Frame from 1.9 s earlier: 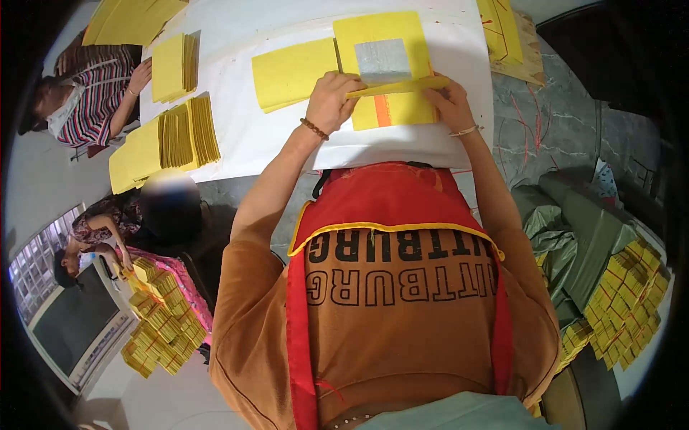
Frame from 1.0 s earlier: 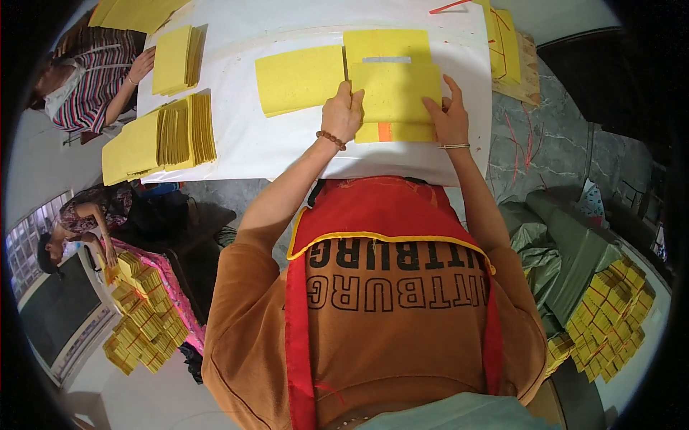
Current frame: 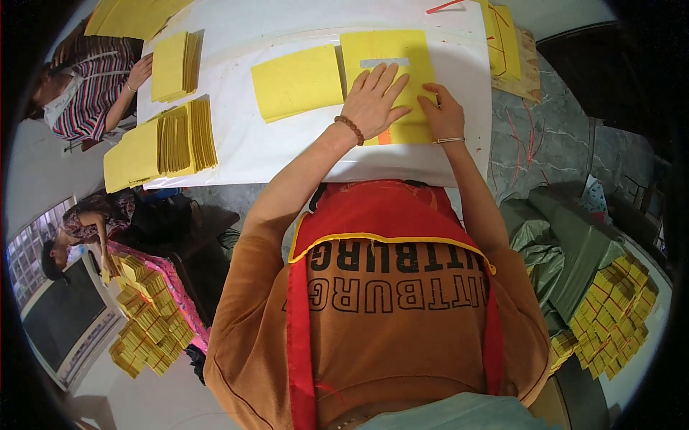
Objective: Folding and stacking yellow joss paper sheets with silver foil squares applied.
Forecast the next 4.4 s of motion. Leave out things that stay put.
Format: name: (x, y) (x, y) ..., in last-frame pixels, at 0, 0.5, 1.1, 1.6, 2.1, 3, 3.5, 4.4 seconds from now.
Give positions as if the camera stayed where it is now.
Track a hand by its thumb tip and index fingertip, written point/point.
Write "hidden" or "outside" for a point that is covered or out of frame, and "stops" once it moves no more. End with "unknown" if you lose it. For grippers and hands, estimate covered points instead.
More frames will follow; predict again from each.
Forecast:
yellow joss paper sheets with silver foil: (391, 94) (393, 93) (394, 93) (301, 82) (303, 81) (296, 79) stops
left hand: (407, 108)/(407, 77) (400, 106)/(401, 77) (393, 115)/(406, 90) (299, 102)/(316, 75) (325, 114)/(316, 77) (373, 124)/(374, 118) (368, 114)/(367, 116) (363, 121)/(367, 103)
right hand: (420, 97)/(426, 86) (397, 118)/(405, 90) (452, 97)/(454, 82) (448, 105)/(446, 95) (430, 110)/(435, 96) (438, 95)/(421, 96) (439, 96)/(427, 93) (428, 114)/(429, 104)

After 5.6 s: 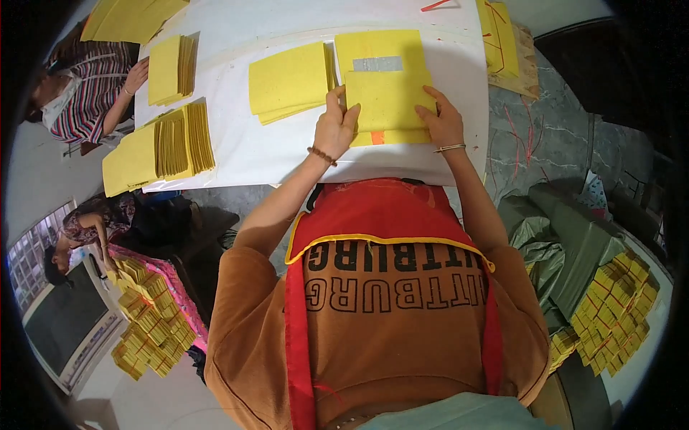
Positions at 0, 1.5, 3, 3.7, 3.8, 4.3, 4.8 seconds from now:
yellow joss paper sheets with silver foil: (389, 100) (390, 78) (289, 76) stops
left hand: (356, 107)/(347, 100) (376, 101)/(390, 70) (375, 140)/(377, 125) (367, 124)/(364, 124) (368, 122)/(366, 123) (366, 119)/(371, 112) (372, 148)/(388, 124)
right hand: (418, 109)/(426, 89) (460, 107)/(458, 94) (424, 112)/(419, 105) (435, 101)/(419, 102) (436, 101)/(420, 102) (418, 117)/(418, 103) (419, 114)/(419, 104)

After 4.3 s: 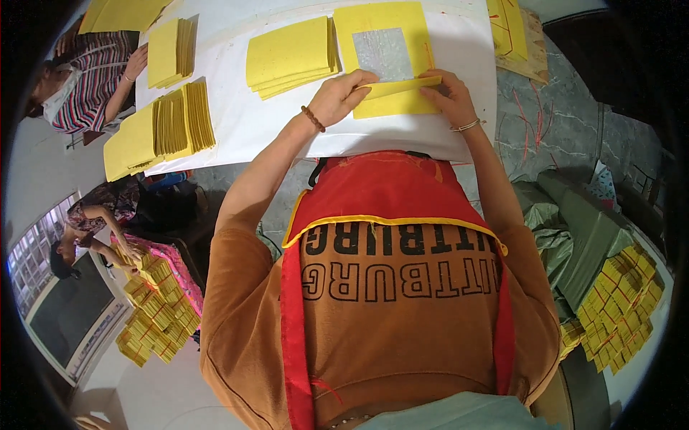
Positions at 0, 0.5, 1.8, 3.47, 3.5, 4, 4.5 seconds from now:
yellow joss paper sheets with silver foil: (383, 54) (384, 53) (386, 51) (393, 69) stops
left hand: (368, 91)/(373, 85) (375, 121)/(391, 97) (356, 94)/(365, 79) (363, 85)/(345, 61) (363, 86)/(347, 62) (407, 85)/(403, 53) (402, 86)/(403, 57)
right hand: (423, 90)/(423, 77) (424, 88)/(423, 77) (428, 90)/(423, 75) (421, 77)/(428, 60) (421, 77)/(428, 60) (420, 78)/(427, 62) (406, 95)/(413, 69)

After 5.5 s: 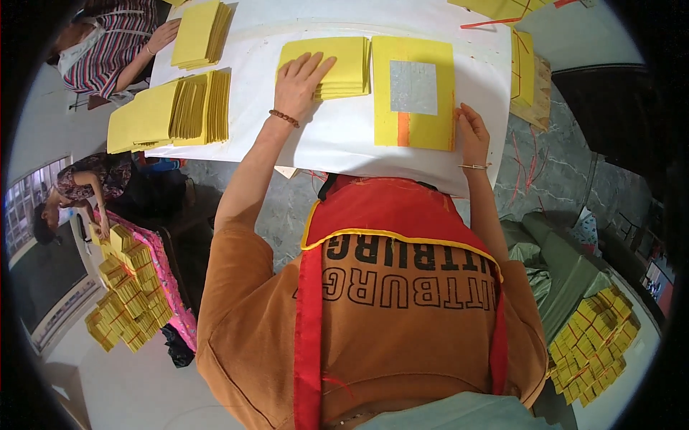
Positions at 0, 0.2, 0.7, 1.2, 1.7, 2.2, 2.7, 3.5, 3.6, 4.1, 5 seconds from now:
yellow joss paper sheets with silver foil: (413, 90) (413, 90) (413, 90) (410, 90) (413, 88) (412, 85) (414, 85) (418, 108) stops
left hand: (314, 79)/(332, 57) (319, 95)/(334, 65) (321, 97)/(334, 60) (393, 146)/(399, 124) (390, 134)/(389, 128) (385, 125)/(384, 124) (382, 129)/(391, 104) (385, 104)/(373, 107) (384, 101)/(371, 105) (384, 118)/(380, 103) (415, 139)/(424, 108)
right hand: (461, 116)/(461, 104) (460, 118)/(460, 107) (455, 118)/(454, 107) (447, 121)/(448, 108) (452, 115)/(449, 107) (449, 119)/(447, 107) (444, 134)/(446, 123) (442, 124)/(448, 116) (442, 121)/(455, 107) (437, 123)/(448, 107) (418, 135)/(430, 110)

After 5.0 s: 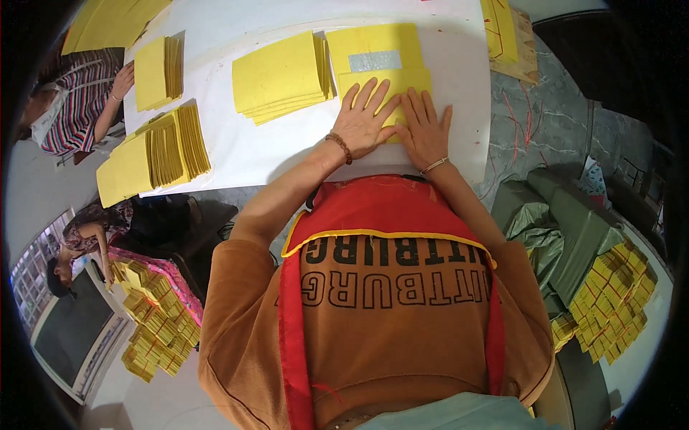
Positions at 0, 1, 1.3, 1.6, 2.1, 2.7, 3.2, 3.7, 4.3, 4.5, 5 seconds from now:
yellow joss paper sheets with silver foil: (385, 98) (316, 56) (281, 73) (282, 74) (273, 73) stops
yellow joss paper sheets with silver foil: hidden (382, 81) (382, 81) (382, 81) (382, 81) (393, 83) (395, 78) (393, 75) (393, 74) (396, 73) (399, 108)
left hand: (394, 129)/(397, 95) (287, 80)/(307, 50) (270, 102)/(286, 73) (279, 105)/(289, 75) (310, 115)/(323, 79) (382, 142)/(386, 116) (381, 129)/(377, 122) (375, 116)/(374, 115) (377, 116)/(377, 111) (373, 115)/(373, 95) (366, 137)/(369, 130)
right hand: (397, 124)/(404, 96) (446, 101)/(440, 90) (436, 105)/(430, 97) (430, 108)/(428, 96) (435, 104)/(432, 89) (444, 103)/(441, 93) (444, 104)/(431, 97) (453, 99)/(433, 94) (427, 113)/(432, 99) (435, 108)/(433, 98) (429, 141)/(429, 131)

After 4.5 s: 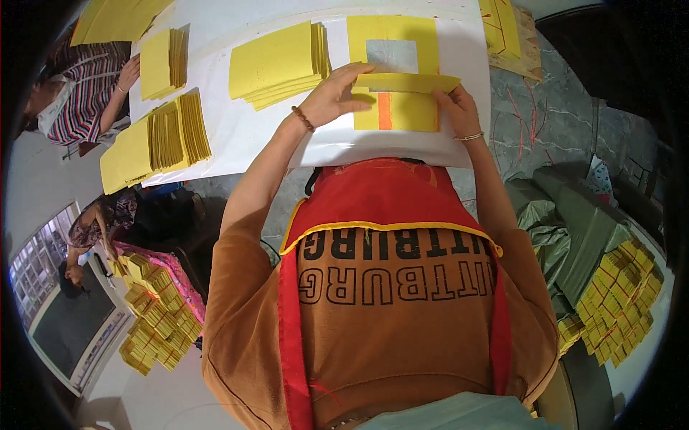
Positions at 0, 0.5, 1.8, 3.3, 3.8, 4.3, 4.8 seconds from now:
yellow joss paper sheets with silver foil: (394, 59) (397, 93) (394, 82) (315, 31) (277, 60) (277, 60) (269, 62)
left hand: (370, 98)/(371, 79) (364, 121)/(367, 115) (393, 95)/(387, 70) (282, 62)/(300, 27) (265, 80)/(282, 52) (275, 94)/(284, 58) (351, 120)/(361, 95)
right hand: (434, 93)/(432, 84) (429, 126)/(429, 115) (420, 93)/(433, 74) (449, 94)/(451, 79) (431, 101)/(431, 87) (432, 98)/(434, 81) (446, 95)/(447, 81)

